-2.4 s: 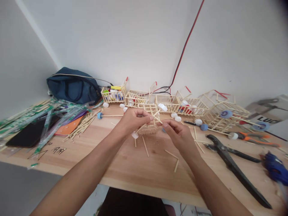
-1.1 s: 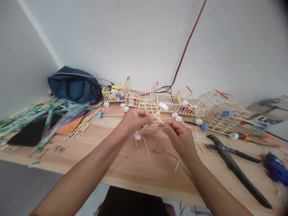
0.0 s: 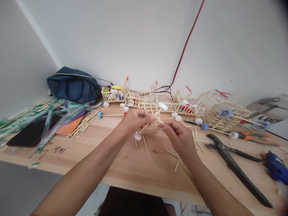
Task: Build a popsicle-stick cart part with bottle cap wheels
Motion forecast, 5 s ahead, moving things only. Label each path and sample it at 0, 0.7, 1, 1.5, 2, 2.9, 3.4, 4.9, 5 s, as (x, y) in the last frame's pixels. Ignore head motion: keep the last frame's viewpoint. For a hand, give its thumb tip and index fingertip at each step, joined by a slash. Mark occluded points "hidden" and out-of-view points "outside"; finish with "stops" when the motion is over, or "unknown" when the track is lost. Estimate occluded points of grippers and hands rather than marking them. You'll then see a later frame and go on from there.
left hand: (156, 118)/(152, 123) (156, 118)/(152, 123) (156, 118)/(152, 123) (156, 118)/(152, 122) (157, 116)/(152, 121) (157, 117)/(152, 122) (159, 117)/(154, 117) stops
right hand: (165, 125)/(161, 128) (164, 125)/(161, 129) (165, 125)/(161, 129) (164, 124)/(160, 128) (169, 121)/(160, 125) (166, 124)/(160, 126) stops

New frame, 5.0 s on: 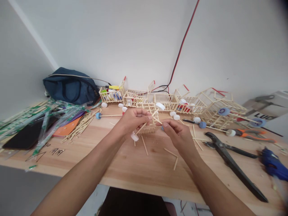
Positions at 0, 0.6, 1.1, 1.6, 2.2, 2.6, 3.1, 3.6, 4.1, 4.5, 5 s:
thin wooden stick: (163, 125) (163, 122) (166, 120) (166, 121) (167, 121) (168, 122) stops
right hand: (163, 123)/(157, 126) (166, 121)/(159, 119) (167, 120)/(160, 115) (168, 120)/(161, 115) (169, 120)/(162, 115) (169, 121)/(162, 116) stops

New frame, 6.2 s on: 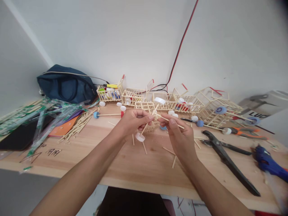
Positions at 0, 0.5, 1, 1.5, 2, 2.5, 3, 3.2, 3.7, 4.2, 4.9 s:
left hand: (157, 116)/(151, 123) (158, 118)/(152, 123) (159, 118)/(152, 124) (160, 119)/(153, 124) (160, 118)/(153, 123) (160, 119)/(153, 123) (161, 119)/(154, 124) stops

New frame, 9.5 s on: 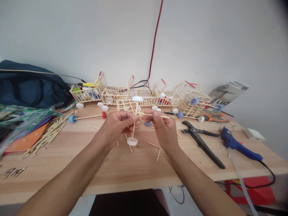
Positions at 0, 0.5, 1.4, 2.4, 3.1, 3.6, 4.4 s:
wooden axle with two white bottle cap wheels: (135, 120) (135, 120) (135, 120) (137, 121) (130, 137) (132, 110) (124, 113)
thin wooden stick: (155, 116) (155, 115) (155, 116) (156, 115) (149, 127) (150, 99) (142, 103)
left hand: (141, 118)/(136, 123) (141, 118)/(136, 123) (141, 118)/(136, 124) (143, 118)/(139, 124) (136, 134)/(133, 138) (140, 106)/(135, 112) (129, 108)/(127, 114)
right hand: (153, 113)/(145, 111) (154, 112)/(145, 111) (154, 113)/(146, 111) (151, 114)/(145, 111) (141, 124)/(136, 127) (145, 97)/(140, 101) (135, 100)/(132, 104)

